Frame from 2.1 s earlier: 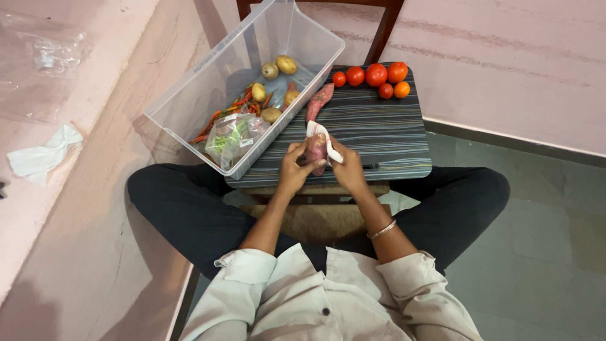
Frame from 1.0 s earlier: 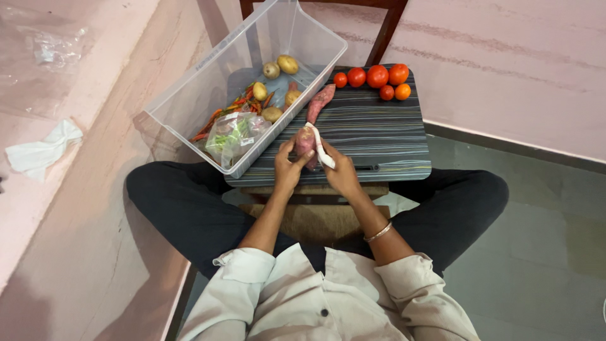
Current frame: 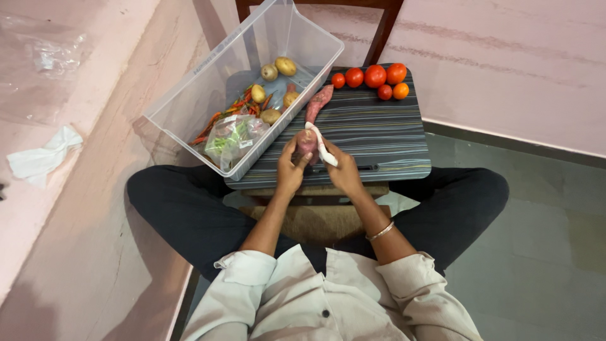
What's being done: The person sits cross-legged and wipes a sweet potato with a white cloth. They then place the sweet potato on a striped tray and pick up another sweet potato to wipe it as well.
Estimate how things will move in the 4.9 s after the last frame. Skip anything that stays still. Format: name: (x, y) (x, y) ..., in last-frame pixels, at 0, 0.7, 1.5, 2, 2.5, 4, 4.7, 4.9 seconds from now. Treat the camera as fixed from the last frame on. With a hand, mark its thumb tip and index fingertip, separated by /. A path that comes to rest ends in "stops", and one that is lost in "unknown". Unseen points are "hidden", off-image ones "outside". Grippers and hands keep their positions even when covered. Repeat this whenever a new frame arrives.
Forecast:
white cloth with red stripes: (321, 145) (324, 144) (324, 146) (328, 147) (322, 146) (320, 162) stops
left hand: (312, 153)/(301, 134) (322, 157)/(300, 130) (318, 157)/(303, 134) (318, 158)/(308, 135) (318, 155)/(301, 135) (309, 150)/(295, 132) (308, 146)/(286, 134) (313, 151)/(296, 135)
right hand: (326, 159)/(321, 136) (324, 159)/(323, 134) (327, 160)/(322, 138) (329, 157)/(325, 135) (326, 159)/(322, 137) (320, 163)/(316, 149) stops

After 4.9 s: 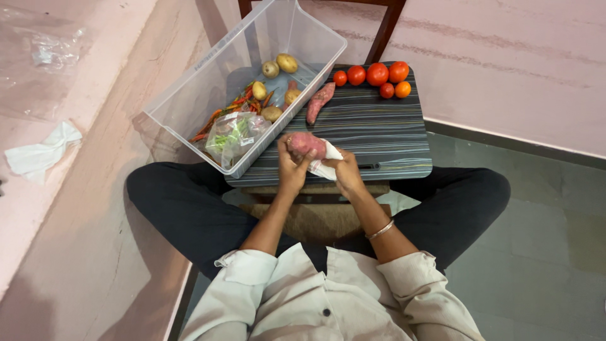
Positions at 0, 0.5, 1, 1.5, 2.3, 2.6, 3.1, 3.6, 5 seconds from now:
white cloth with red stripes: (326, 160) (325, 160) (325, 160) (324, 158) (330, 152) (325, 150) (326, 148) stops
left hand: (314, 151)/(297, 135) (315, 149)/(296, 134) (313, 149)/(296, 133) (310, 148)/(293, 133) (322, 157)/(307, 135) (316, 151)/(301, 131) (313, 150)/(303, 133) (326, 160)/(314, 143) (324, 154)/(310, 136)
right hand: (324, 162)/(320, 151) (325, 162)/(321, 153) (325, 163)/(322, 151) (324, 163)/(322, 149) (329, 159)/(324, 143) (330, 159)/(326, 141) (330, 158)/(326, 139) stops

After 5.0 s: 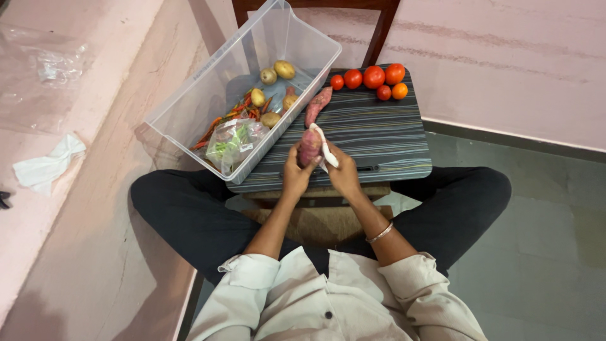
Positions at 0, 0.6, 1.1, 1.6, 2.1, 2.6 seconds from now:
plump reddish-purple sweet potato: (310, 148) (314, 148) (296, 142) (307, 146) (300, 137) (298, 139)
left hand: (320, 158)/(306, 140) (322, 160)/(310, 143) (307, 152)/(299, 143) (317, 158)/(305, 140) (304, 147)/(297, 133) (310, 149)/(293, 131)
right hand: (325, 160)/(323, 139) (324, 158)/(325, 136) (315, 172)/(312, 144) (324, 159)/(321, 137) (321, 159)/(319, 139) (325, 164)/(315, 140)

